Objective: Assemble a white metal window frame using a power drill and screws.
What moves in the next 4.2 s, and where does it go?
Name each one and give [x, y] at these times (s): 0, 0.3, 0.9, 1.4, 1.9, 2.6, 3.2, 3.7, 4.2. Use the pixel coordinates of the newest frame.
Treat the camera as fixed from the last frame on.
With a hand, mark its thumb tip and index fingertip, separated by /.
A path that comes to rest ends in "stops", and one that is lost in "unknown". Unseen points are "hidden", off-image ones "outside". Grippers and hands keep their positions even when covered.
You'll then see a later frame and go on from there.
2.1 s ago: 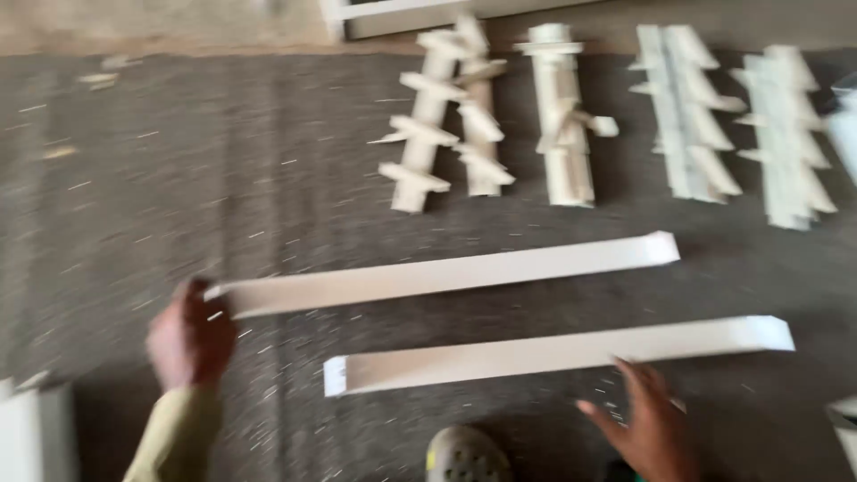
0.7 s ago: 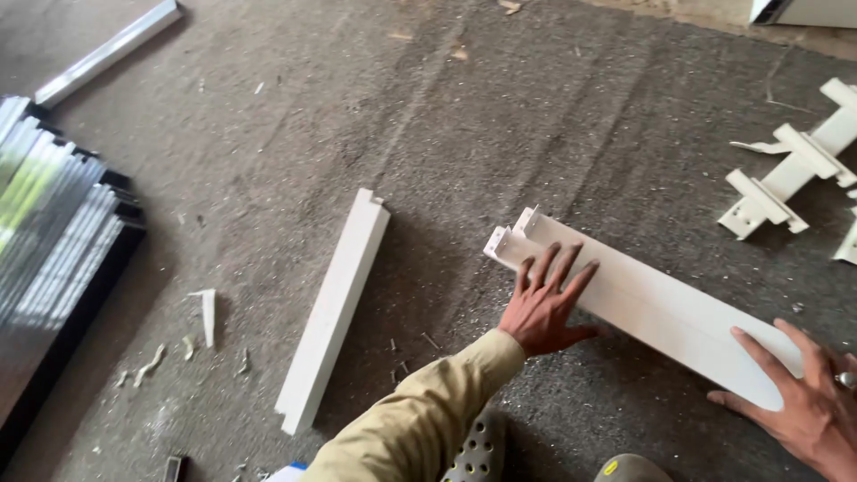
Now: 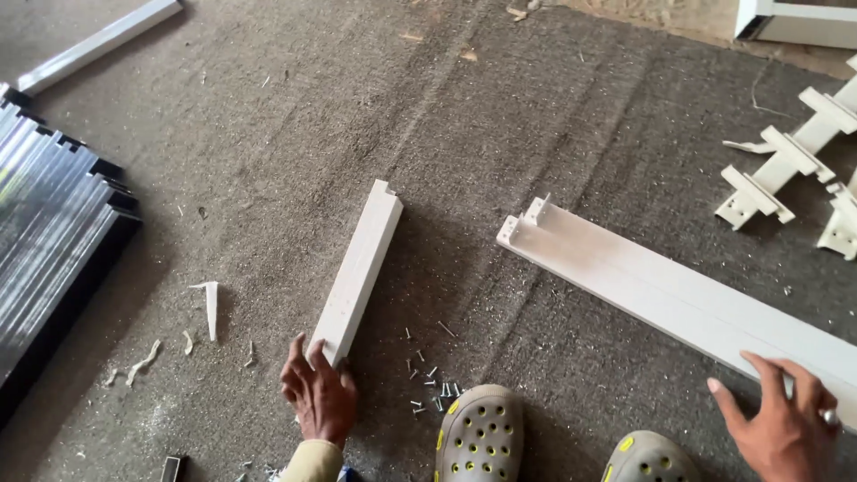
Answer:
long white metal profile with end brackets: [690, 320] [690, 320] [690, 320] [690, 320] [690, 320] [690, 320] [690, 320] [736, 335] [744, 355]
short white metal profile: [348, 274] [345, 281] [302, 138] [335, 217] [366, 263] [396, 173] [455, 144] [473, 156] [467, 163]
left hand: [346, 373]/[322, 346] [352, 367]/[325, 356] [372, 225]/[370, 193] [450, 281]/[428, 241] [432, 293]/[432, 256] [517, 233]/[515, 217] [515, 244]/[516, 211] [506, 241]/[506, 219] [490, 240]/[485, 235]
right hand: [718, 396]/[750, 368] [723, 401]/[762, 380] [725, 398]/[767, 371] [718, 393]/[754, 364] [717, 389]/[752, 360] [719, 386]/[756, 359] [720, 388]/[756, 361] [731, 389]/[769, 353] [721, 387]/[767, 354]

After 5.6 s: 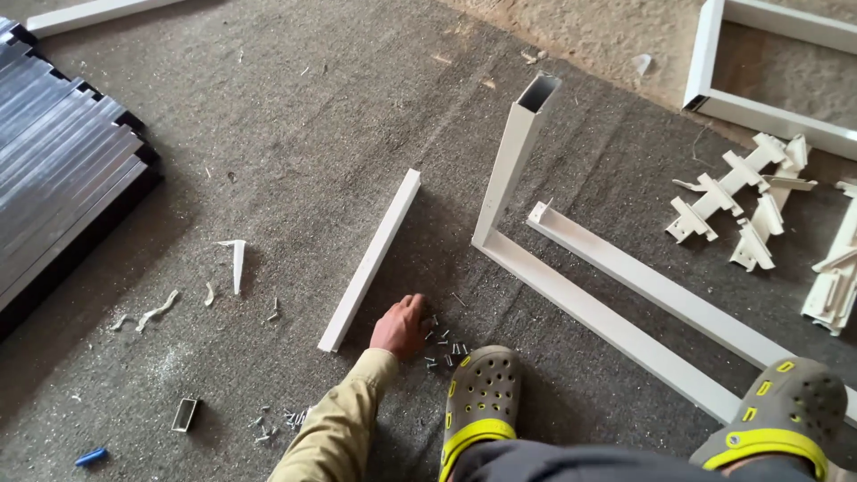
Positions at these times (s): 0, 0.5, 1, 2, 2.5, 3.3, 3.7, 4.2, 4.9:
short white metal profile: [509, 167] [509, 167] [509, 167] [509, 167] [509, 167] [439, 221] [438, 225] [467, 189] [501, 182]
green power drill: hidden hidden [751, 324] [662, 337] [661, 343] [610, 317] [605, 316] [602, 318] [601, 324]
small metal screw: hidden [444, 290] [478, 269] [555, 223] [536, 251] [505, 250] [500, 250] [498, 250] [492, 262]
left hand: [431, 320]/[418, 305] [445, 294]/[438, 290] [546, 224]/[555, 225] [547, 211]/[550, 221] [483, 284]/[466, 264] [454, 292]/[454, 276] [436, 294]/[440, 279] [486, 252]/[494, 238] [497, 238]/[501, 229]

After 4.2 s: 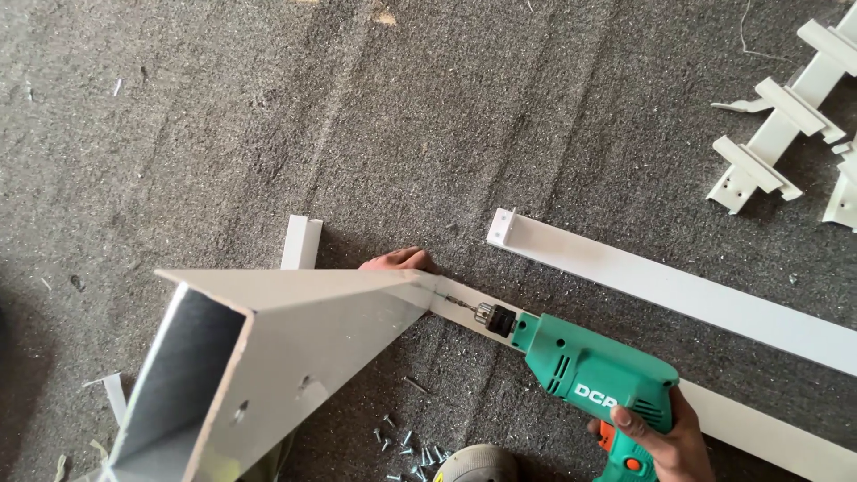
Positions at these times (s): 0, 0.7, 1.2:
short white metal profile: [305, 348] [328, 385] [338, 368]
green power drill: [600, 379] [599, 386] [588, 392]
small metal screw: [441, 295] [437, 313] hidden
right hand: [616, 405]/[626, 374] [612, 422]/[629, 372] [587, 441]/[606, 367]

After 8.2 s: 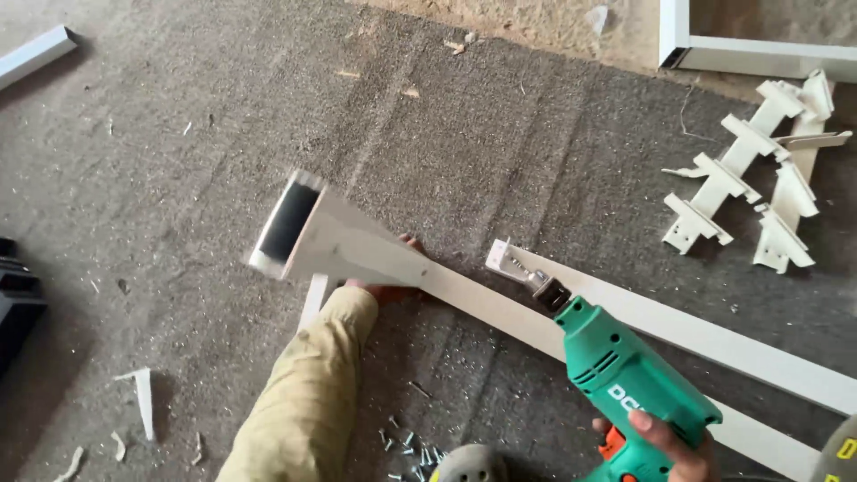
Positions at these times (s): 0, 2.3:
short white metal profile: [351, 245] [373, 233]
green power drill: [629, 382] [600, 401]
left hand: [397, 247]/[410, 241] [446, 316]/[435, 276]
right hand: [633, 410]/[627, 383] [626, 478]/[621, 445]

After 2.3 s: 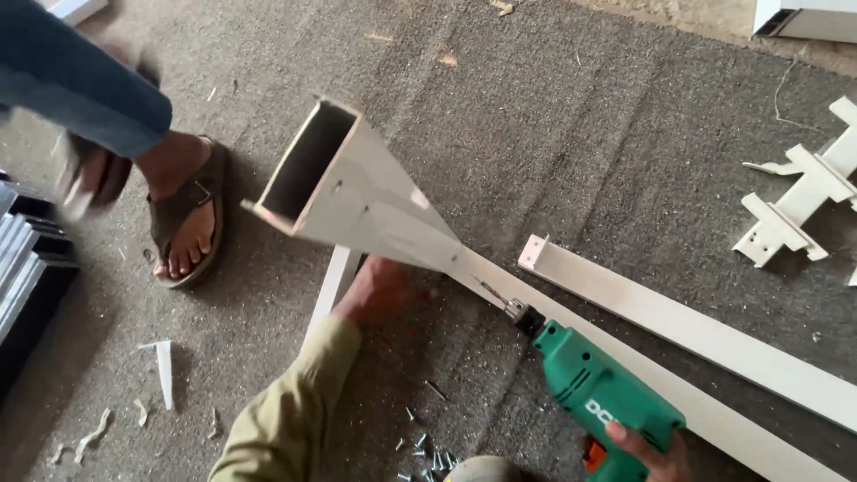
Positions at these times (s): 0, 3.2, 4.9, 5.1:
long white metal profile with end brackets: [676, 395] [676, 395] outside hidden
short white metal profile: [372, 208] [403, 307] hidden hidden
green power drill: [603, 399] [552, 355] hidden hidden
left hand: [441, 298]/[434, 256] [451, 261]/[460, 239] unknown
right hand: [620, 480]/[620, 446] [544, 397]/[574, 359] unknown

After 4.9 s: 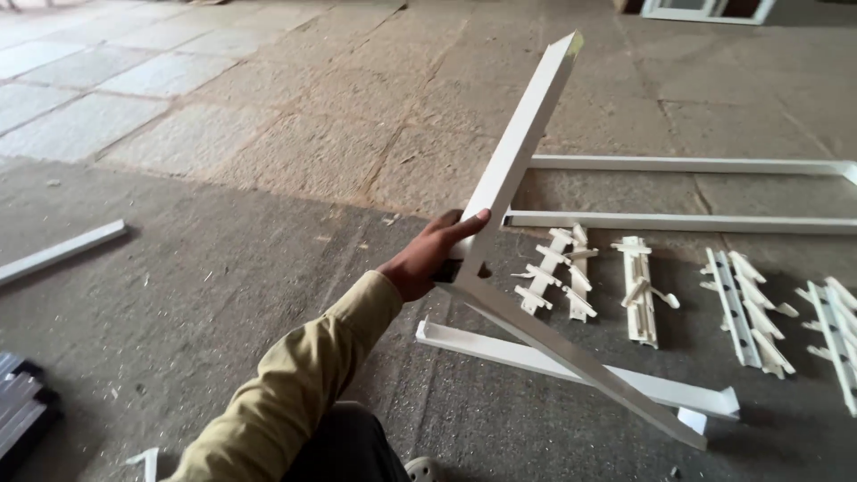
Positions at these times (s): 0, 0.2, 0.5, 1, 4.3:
long white metal profile with end brackets: [583, 364] [624, 346] [712, 275] [712, 329] [532, 361]
short white metal profile: [516, 154] [590, 129] outside outside hidden
short white metal profile: [292, 366] [292, 366] [292, 366] [292, 366] [362, 235]
left hand: [481, 217]/[483, 226] [538, 167]/[574, 173] outside [590, 373]/[569, 304] [380, 249]/[347, 234]

